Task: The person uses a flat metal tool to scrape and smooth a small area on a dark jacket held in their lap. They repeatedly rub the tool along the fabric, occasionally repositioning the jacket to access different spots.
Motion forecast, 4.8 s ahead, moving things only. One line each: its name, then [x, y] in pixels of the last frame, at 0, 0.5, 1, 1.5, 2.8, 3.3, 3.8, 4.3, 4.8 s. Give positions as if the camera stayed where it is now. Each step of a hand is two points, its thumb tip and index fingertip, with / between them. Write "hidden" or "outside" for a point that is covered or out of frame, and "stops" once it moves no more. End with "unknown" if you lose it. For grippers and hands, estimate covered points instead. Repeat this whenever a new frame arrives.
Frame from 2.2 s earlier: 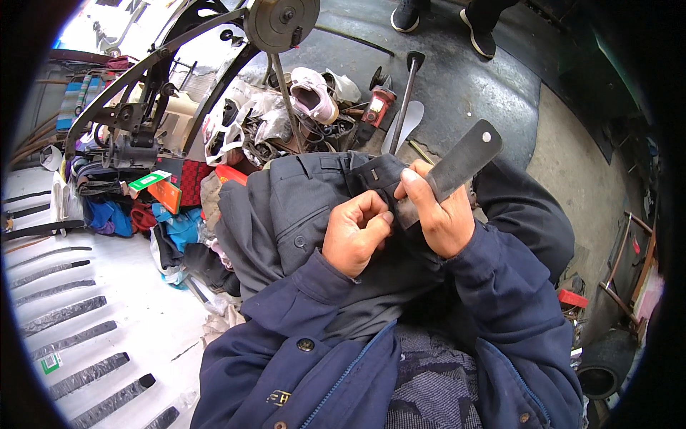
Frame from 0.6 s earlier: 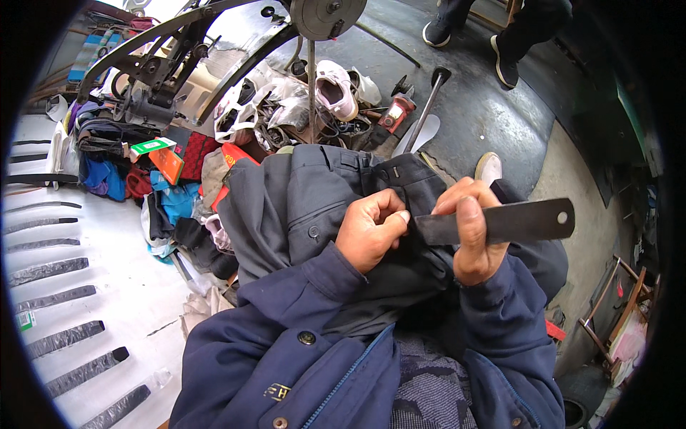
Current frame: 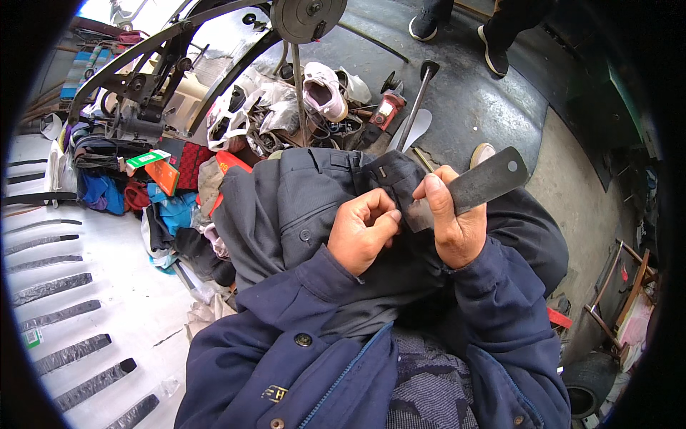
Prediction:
flat metal blade: [468, 189] [459, 185] [453, 178] [449, 174] [473, 201] [456, 221] [450, 220] [443, 219] [445, 213]
left hand: [400, 214]/[396, 221] [400, 217]/[394, 225] [400, 219]/[394, 225] [401, 221]/[393, 228] [393, 211]/[392, 217] [386, 205]/[387, 214] stops
right hand: [432, 179]/[424, 195] [425, 179]/[421, 198] [420, 178]/[422, 200] [417, 175]/[419, 199] [448, 178]/[424, 178] [417, 208]/[408, 194] [417, 213]/[408, 196] [414, 207]/[406, 192] [409, 209]/[404, 192]

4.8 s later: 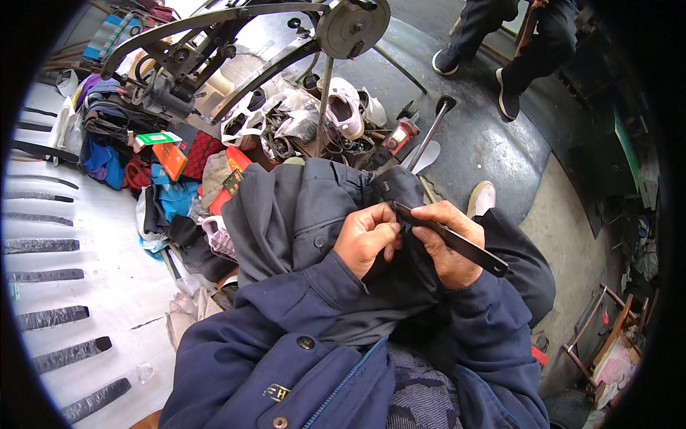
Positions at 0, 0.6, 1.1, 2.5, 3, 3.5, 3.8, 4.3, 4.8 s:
flat metal blade: [451, 238] [451, 236] [462, 224] [469, 207] [468, 207] [467, 206] [464, 215] [447, 206] [478, 213]
dark gray garment: [334, 240] [335, 239] [335, 240] [342, 233] [341, 227] [342, 224] [341, 227] [333, 225] [333, 236]
left hand: [398, 225]/[395, 234] [397, 224]/[395, 235] [398, 227]/[398, 233] [428, 226]/[419, 232] [418, 231]/[417, 219] [419, 230]/[422, 215] [420, 229]/[421, 222] [412, 219]/[404, 223] [393, 220]/[382, 230]
right hand: [419, 231]/[417, 214] [418, 228]/[418, 210] [439, 215]/[433, 199] [437, 227]/[433, 211] [439, 227]/[433, 202] [437, 226]/[436, 206] [435, 223]/[435, 213] [420, 217]/[420, 213] [537, 181]/[479, 175]

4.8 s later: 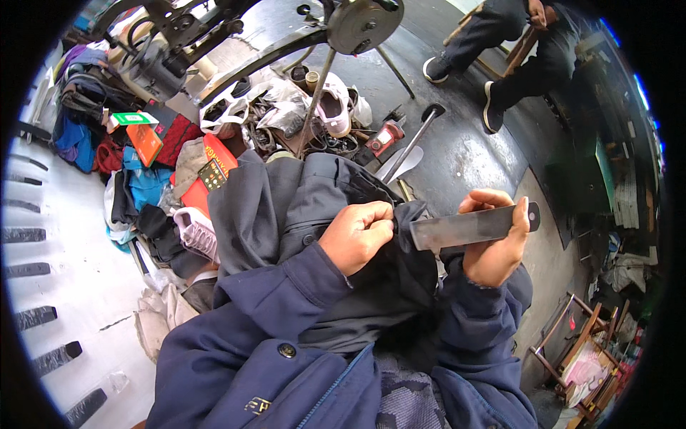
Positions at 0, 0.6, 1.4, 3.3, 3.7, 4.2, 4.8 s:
flat metal blade: [476, 226] [468, 233] [462, 242] stops
right hand: [534, 202]/[480, 190] [498, 228]/[458, 211] [444, 232]/[439, 219] [449, 224]/[440, 213] [447, 222]/[439, 211] [441, 228]/[437, 215] [439, 228]/[437, 213]

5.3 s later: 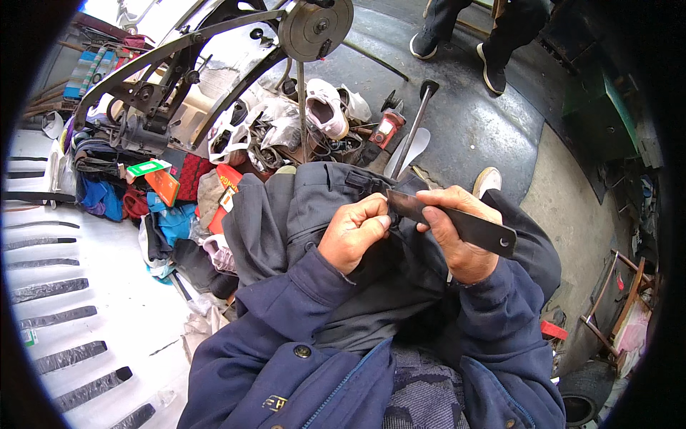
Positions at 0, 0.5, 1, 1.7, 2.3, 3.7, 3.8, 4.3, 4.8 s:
flat metal blade: [451, 222] [448, 226] [449, 222] [435, 201] [442, 195] [457, 203] [491, 194] [469, 215] [459, 225]
left hand: [388, 220]/[376, 232] [386, 218]/[377, 230] [383, 219]/[376, 228] [387, 231]/[380, 232] [402, 229]/[395, 227] [394, 232]/[386, 241] [394, 230]/[387, 239] [398, 228]/[392, 237] [395, 226]/[389, 234]
right hand: [428, 210]/[421, 196] [424, 216]/[420, 199] [430, 209]/[423, 197] [407, 220]/[408, 208] [413, 219]/[408, 209] [429, 212]/[428, 208] [465, 185]/[453, 192] [507, 189]/[449, 195] [428, 213]/[419, 209]

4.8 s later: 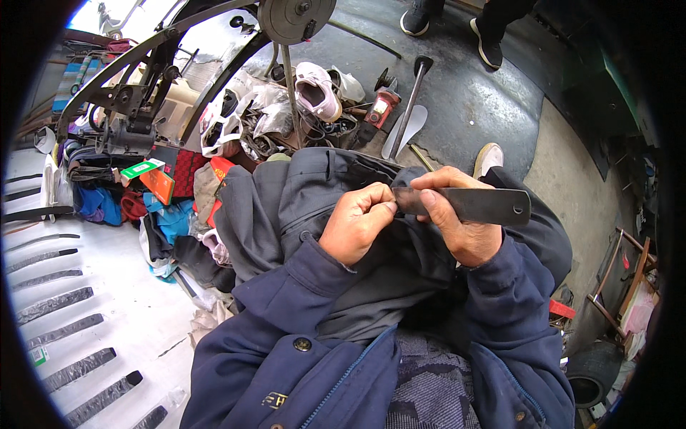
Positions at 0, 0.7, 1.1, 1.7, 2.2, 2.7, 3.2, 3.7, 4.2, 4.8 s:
flat metal blade: [462, 205] [464, 210] [468, 206] [464, 212] [460, 218] [459, 216] [484, 182] [427, 171] [420, 181] [422, 175]
left hand: [395, 208]/[388, 217] [395, 207]/[389, 218] [392, 204]/[389, 215] [391, 202]/[388, 213] [389, 201]/[390, 210] [393, 202]/[389, 211] [384, 197]/[382, 209] [384, 212]/[378, 217] [376, 212]/[371, 216] [373, 212]/[368, 219]
right hand: [428, 194]/[418, 190] [431, 194]/[422, 186] [434, 189]/[426, 177] [428, 198]/[421, 185] [423, 201]/[418, 189] [423, 198]/[416, 186] [492, 148]/[466, 164] [392, 203]/[402, 196] [391, 210]/[399, 196] [393, 219]/[391, 198]

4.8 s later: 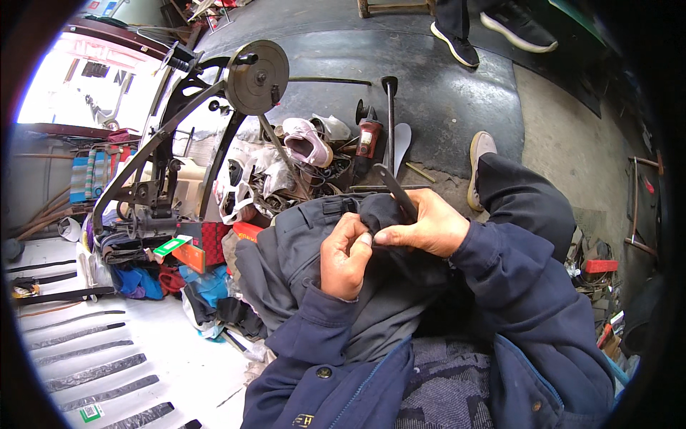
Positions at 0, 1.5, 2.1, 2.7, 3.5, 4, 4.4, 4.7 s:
flat metal blade: [397, 193] [405, 203] [411, 228] [380, 214] [427, 171] [454, 146] [430, 157] [430, 165]
dark gray garment: [334, 271] [323, 269] [311, 288] [307, 288] [332, 244] [337, 251] stops
left hand: [367, 238]/[364, 245] [380, 236]/[379, 235] [387, 273]/[390, 254] [368, 260]/[365, 255] [386, 204]/[392, 203] [386, 200]/[387, 205] stops
right hand: [381, 240]/[379, 221] [390, 237]/[381, 225] [400, 264]/[389, 249] [380, 256]/[368, 241] [390, 198]/[392, 188] [470, 95]/[428, 137] [422, 133]/[408, 159] [405, 166]/[398, 172]

